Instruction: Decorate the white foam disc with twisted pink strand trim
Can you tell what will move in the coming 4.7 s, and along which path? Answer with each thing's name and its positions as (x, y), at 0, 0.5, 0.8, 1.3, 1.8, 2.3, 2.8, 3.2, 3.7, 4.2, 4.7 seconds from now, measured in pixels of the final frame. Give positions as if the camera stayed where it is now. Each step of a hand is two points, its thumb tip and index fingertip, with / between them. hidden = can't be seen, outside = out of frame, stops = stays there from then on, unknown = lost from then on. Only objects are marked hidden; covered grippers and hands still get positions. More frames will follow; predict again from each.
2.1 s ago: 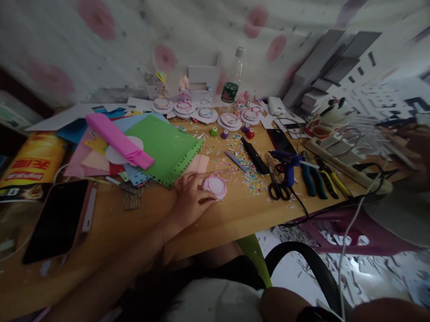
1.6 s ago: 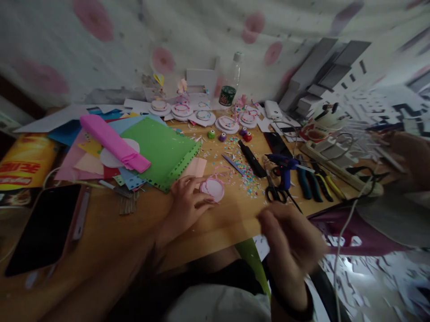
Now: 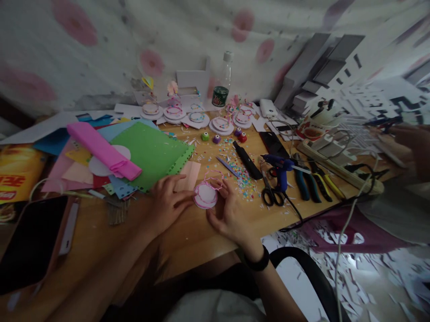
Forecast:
left hand: (191, 198)/(194, 194) (192, 199)/(194, 197) (193, 200)/(194, 196) (193, 202)/(193, 193) (195, 202)/(192, 196) (192, 197)/(191, 193) (190, 189)/(186, 189) (189, 192)/(185, 193) (188, 189)/(179, 186) (187, 185)/(181, 183) (190, 191)/(192, 192)
right hand: (208, 210)/(221, 180) (209, 210)/(219, 179) (207, 210)/(219, 180) (209, 210)/(216, 182) (208, 210)/(218, 179) (207, 209)/(219, 180) (207, 210)/(217, 180) (207, 210)/(216, 182) stops

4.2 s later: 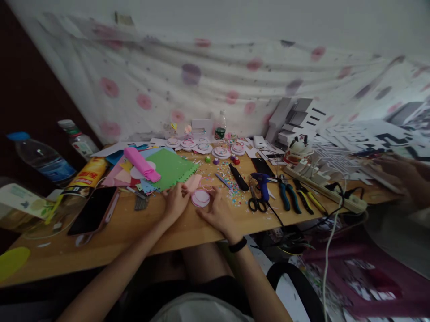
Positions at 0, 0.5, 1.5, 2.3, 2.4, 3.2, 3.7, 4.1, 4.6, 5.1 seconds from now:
left hand: (190, 190)/(186, 189) (192, 193)/(193, 194) (195, 200)/(190, 196) (172, 186)/(168, 200) (175, 186)/(169, 204) (195, 202)/(198, 208) (188, 203)/(189, 208) (188, 208)/(195, 218) (194, 218)/(202, 231) (177, 204)/(183, 229)
right hand: (200, 209)/(208, 187) (200, 207)/(208, 188) (198, 216)/(198, 204) (204, 212)/(200, 208) (204, 212)/(201, 210) (202, 205)/(199, 202) (226, 196)/(221, 207) (205, 207)/(204, 209) (206, 211)/(206, 213) (198, 219)/(198, 217)

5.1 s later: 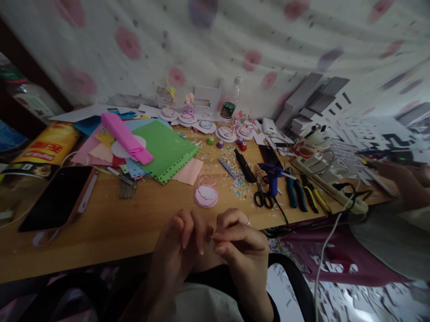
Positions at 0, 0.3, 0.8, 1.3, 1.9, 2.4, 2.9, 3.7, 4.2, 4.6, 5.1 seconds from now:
white foam disc with twisted pink trim: (206, 195) (206, 195) (206, 195) (206, 195) (206, 195) (206, 195) (210, 195) (212, 194) (217, 198) stops
blue hot glue gun: (272, 174) (272, 174) (272, 174) (272, 174) (272, 174) (272, 174) (272, 174) (274, 174) (291, 176) (278, 193) (262, 219)
left hand: (180, 215)/(187, 249) (190, 218)/(192, 251) (193, 219)/(191, 244) (262, 249)/(285, 234) (237, 224)/(238, 206) (237, 258)/(243, 266) (207, 207)/(206, 181) (206, 199)/(210, 178) (219, 205)/(214, 178) (216, 201)/(213, 177) (221, 206)/(218, 178)
right hand: (215, 245)/(213, 239) (206, 247)/(203, 243) (291, 219)/(278, 245) unknown

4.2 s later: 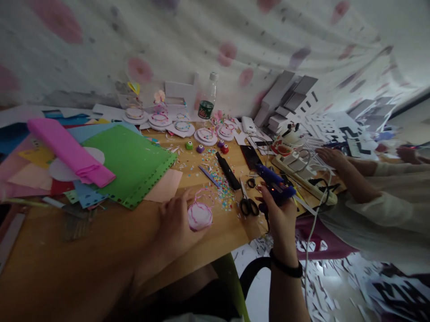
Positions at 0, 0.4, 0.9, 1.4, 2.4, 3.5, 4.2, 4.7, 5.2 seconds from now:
blue hot glue gun: (275, 183) (265, 208) (250, 241) (255, 240) (238, 243) (236, 243) (239, 239) (239, 235) (240, 234)
left hand: (203, 222)/(194, 192) (200, 217)/(194, 191) (205, 223)/(199, 191) (209, 216)/(205, 190) (206, 221)/(208, 195) (201, 229)/(209, 194) (202, 230)/(207, 195) (201, 231)/(208, 193) (202, 231)/(208, 191)
right hand: (261, 186)/(262, 185) (252, 212)/(249, 212) (241, 241)/(241, 252) (247, 238)/(247, 247) (229, 241)/(239, 251) (228, 241)/(237, 248) (230, 238)/(236, 243) (231, 234)/(236, 239) (232, 232)/(236, 237)

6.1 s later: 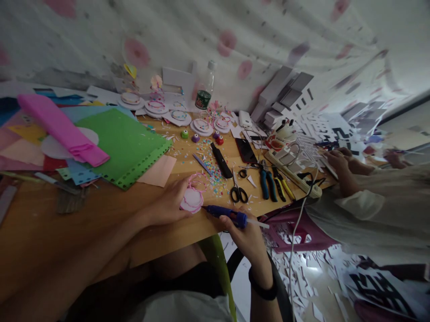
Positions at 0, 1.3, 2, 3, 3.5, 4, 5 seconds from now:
white foam disc with twisted pink trim: (192, 200) (193, 199) (194, 199) (194, 199) (192, 200) (195, 189) (138, 69)
blue hot glue gun: (228, 216) (234, 215) (272, 183) (250, 156) stops
left hand: (191, 213)/(197, 176) (192, 210)/(198, 176) (180, 175)/(182, 173) (175, 177)/(169, 189) (189, 220)/(192, 173) (196, 205)/(189, 158) (139, 108)/outside
right hand: (220, 214)/(224, 222) (225, 214)/(228, 219) (275, 181)/(258, 192) unknown

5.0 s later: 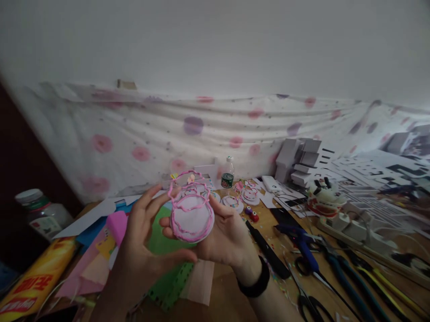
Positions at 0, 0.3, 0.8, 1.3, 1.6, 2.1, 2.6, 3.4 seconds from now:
white foam disc with twisted pink trim: (193, 218) (202, 208) (205, 213) (204, 210) (204, 210) (203, 208) (199, 206) (188, 214)
left hand: (194, 249)/(159, 190) (198, 240)/(184, 227) (198, 244)/(197, 243) (201, 241)/(197, 241) (199, 241)/(198, 234) (200, 240)/(194, 220) (205, 234)/(196, 233) (203, 235)/(191, 230)
right hand: (205, 191)/(169, 205) (216, 188)/(187, 191) (226, 193)/(188, 196) (226, 189)/(186, 193) (223, 188)/(185, 193) (223, 188)/(199, 183) (221, 192)/(198, 179) (210, 196)/(192, 183)

